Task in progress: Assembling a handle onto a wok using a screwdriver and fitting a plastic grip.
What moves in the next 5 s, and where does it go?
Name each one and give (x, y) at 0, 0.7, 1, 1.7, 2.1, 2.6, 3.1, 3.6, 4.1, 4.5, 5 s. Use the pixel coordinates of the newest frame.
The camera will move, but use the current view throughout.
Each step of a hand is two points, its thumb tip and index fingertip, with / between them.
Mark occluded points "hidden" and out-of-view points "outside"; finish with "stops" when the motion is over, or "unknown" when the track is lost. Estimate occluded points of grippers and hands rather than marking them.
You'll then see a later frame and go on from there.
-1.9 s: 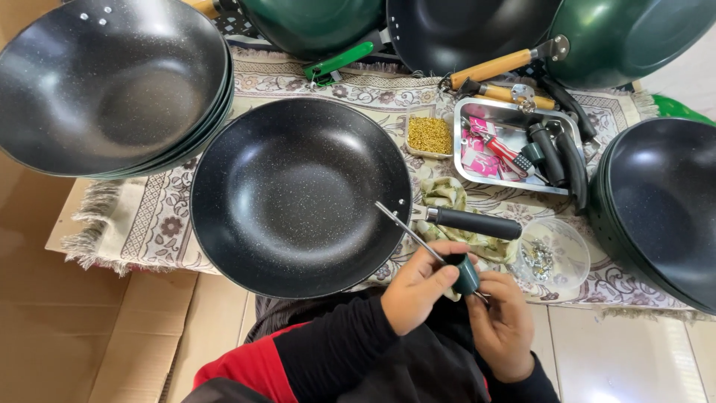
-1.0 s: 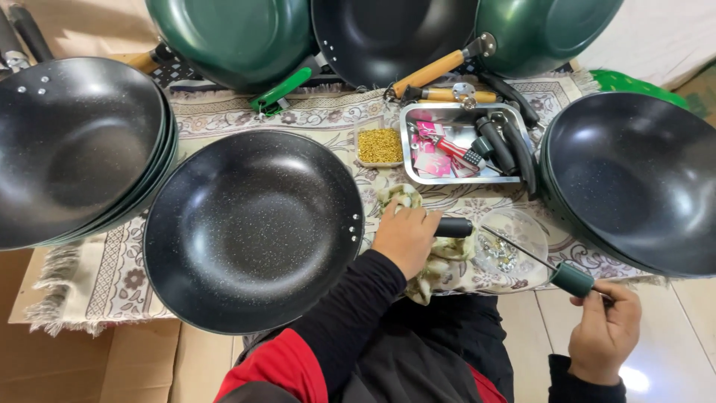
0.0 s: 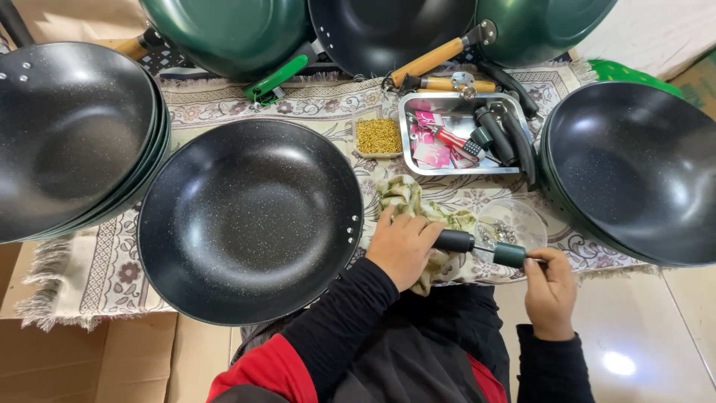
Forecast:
dark green handle end cap with long ring bolt: (510, 255) (487, 264) (485, 269) (482, 267) (482, 269) (489, 276) (485, 277) stops
left hand: (432, 247)/(441, 226) (430, 258)/(436, 240) (428, 258)/(435, 242) (430, 262)/(435, 242) (443, 268)/(456, 246) (472, 265)/(471, 267) (470, 270)/(479, 259) (471, 270)/(476, 262) stops
right hand: (532, 263)/(529, 255) (506, 267)/(504, 260) (501, 279)/(500, 262) (483, 279)/(492, 256) (487, 276)/(491, 261) (490, 275)/(490, 264) (496, 298)/(511, 284) (504, 282)/(503, 281) (499, 299)/(509, 282) (504, 278)/(501, 281) (497, 296)/(501, 290)

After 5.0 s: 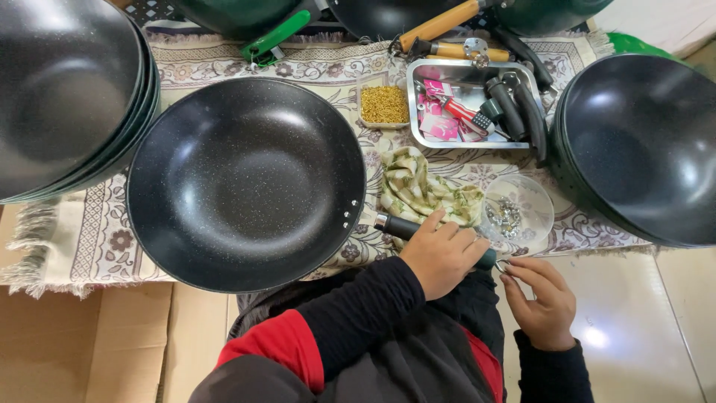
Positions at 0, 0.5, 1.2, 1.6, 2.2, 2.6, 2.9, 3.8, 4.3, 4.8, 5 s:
right hand: (503, 275)/(507, 269) (514, 262)/(512, 254) (522, 273)/(536, 249) (498, 275)/(505, 256) (517, 288)/(499, 281) (499, 278)/(509, 265) (504, 271)/(516, 255) (506, 275)/(517, 260) (509, 262)/(508, 258) (504, 276)/(517, 262) (508, 275)/(514, 268)

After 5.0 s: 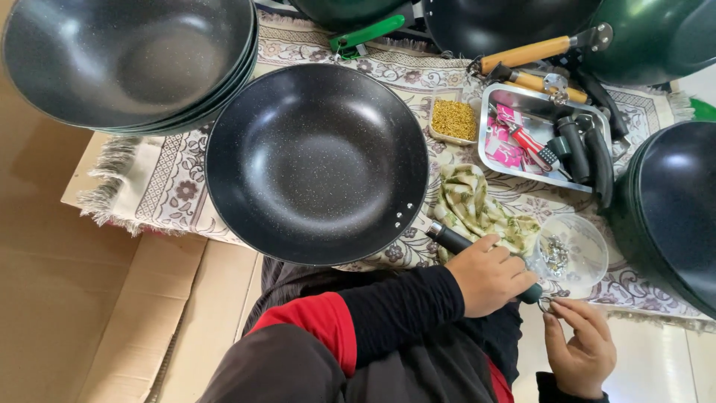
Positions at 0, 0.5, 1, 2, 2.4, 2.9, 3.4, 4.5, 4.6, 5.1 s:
right hand: (548, 312)/(556, 306) (558, 302)/(551, 292) (545, 312)/(559, 298) (561, 312)/(573, 295) (542, 309)/(550, 300) (560, 297)/(540, 287) (539, 309)/(548, 299) (550, 305)/(552, 300) (550, 301)/(551, 298) (543, 312)/(563, 301)

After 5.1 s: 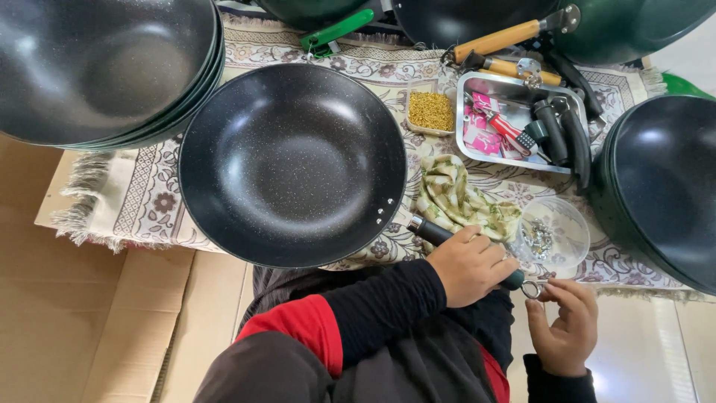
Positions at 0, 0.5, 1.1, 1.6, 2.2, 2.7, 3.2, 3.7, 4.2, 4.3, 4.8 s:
right hand: (530, 297)/(548, 285) (538, 285)/(538, 283) (531, 297)/(536, 289) (539, 282)/(533, 276) (537, 280)/(516, 302) (524, 296)/(531, 291) (540, 281)/(529, 281) (534, 293)/(535, 282) (528, 294)/(532, 286) (532, 292)/(543, 278) (535, 286)/(523, 290)

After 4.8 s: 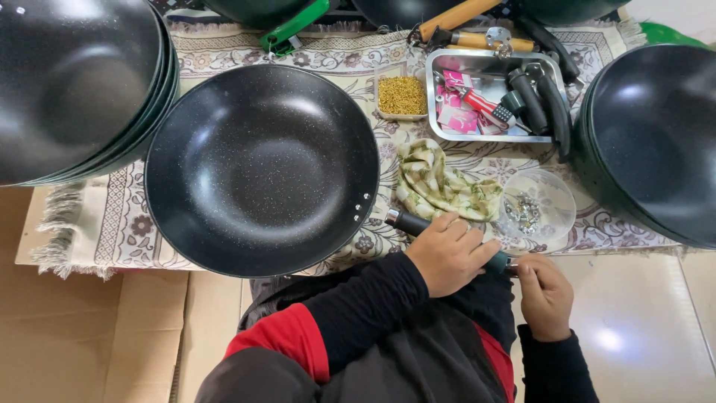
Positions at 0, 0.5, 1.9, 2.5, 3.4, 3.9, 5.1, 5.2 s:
black speckled wok with black handle: (263, 171) (262, 170) (260, 167) (273, 168) (274, 170) (286, 175) (277, 175) (278, 174)
dark green handle end cap with long ring bolt: (500, 263) (500, 263) (497, 265) (501, 262) (510, 255) (525, 267) (509, 270) (509, 275)
left hand: (486, 262)/(493, 243) (489, 258)/(494, 241) (486, 255)/(484, 246) (487, 259)/(483, 250) (443, 243)/(427, 210) (465, 257)/(438, 232) (398, 237)/(394, 201) (397, 240)/(395, 204)
right hand: (524, 264)/(512, 269) (512, 281)/(520, 269) (513, 265)/(508, 257) (510, 286)/(512, 256) (526, 265)/(527, 256) (548, 269)/(534, 270) (539, 272)/(538, 255) (515, 287)/(532, 250)

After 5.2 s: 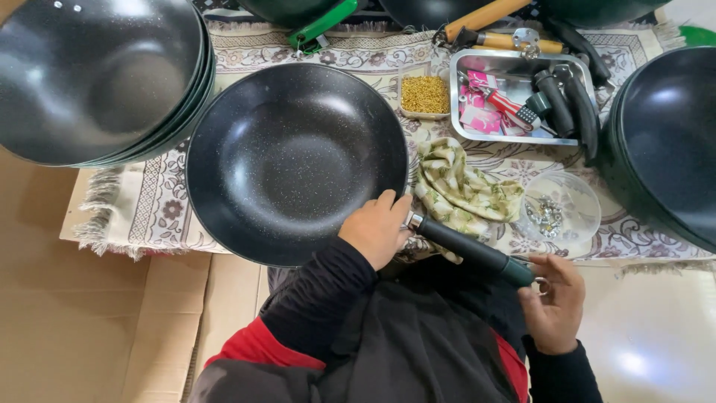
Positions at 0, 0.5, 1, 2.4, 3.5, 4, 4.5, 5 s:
dark green handle end cap with long ring bolt: (519, 274) (512, 278) (513, 277) (512, 279) (514, 278) (511, 279) (509, 277) (503, 282)
left hand: (409, 235)/(408, 199) (422, 244)/(409, 206) (416, 238)/(417, 218) (412, 235)/(413, 216) (412, 234)/(411, 216) (413, 235)/(412, 217) (412, 234)/(412, 216) (407, 238)/(408, 220)
right hand: (525, 286)/(545, 251) (528, 271)/(513, 264) (524, 269)/(515, 257) (516, 297)/(529, 274) (542, 287)/(535, 273) (537, 281)/(529, 279) (506, 285)/(509, 268) (485, 290)/(493, 268)

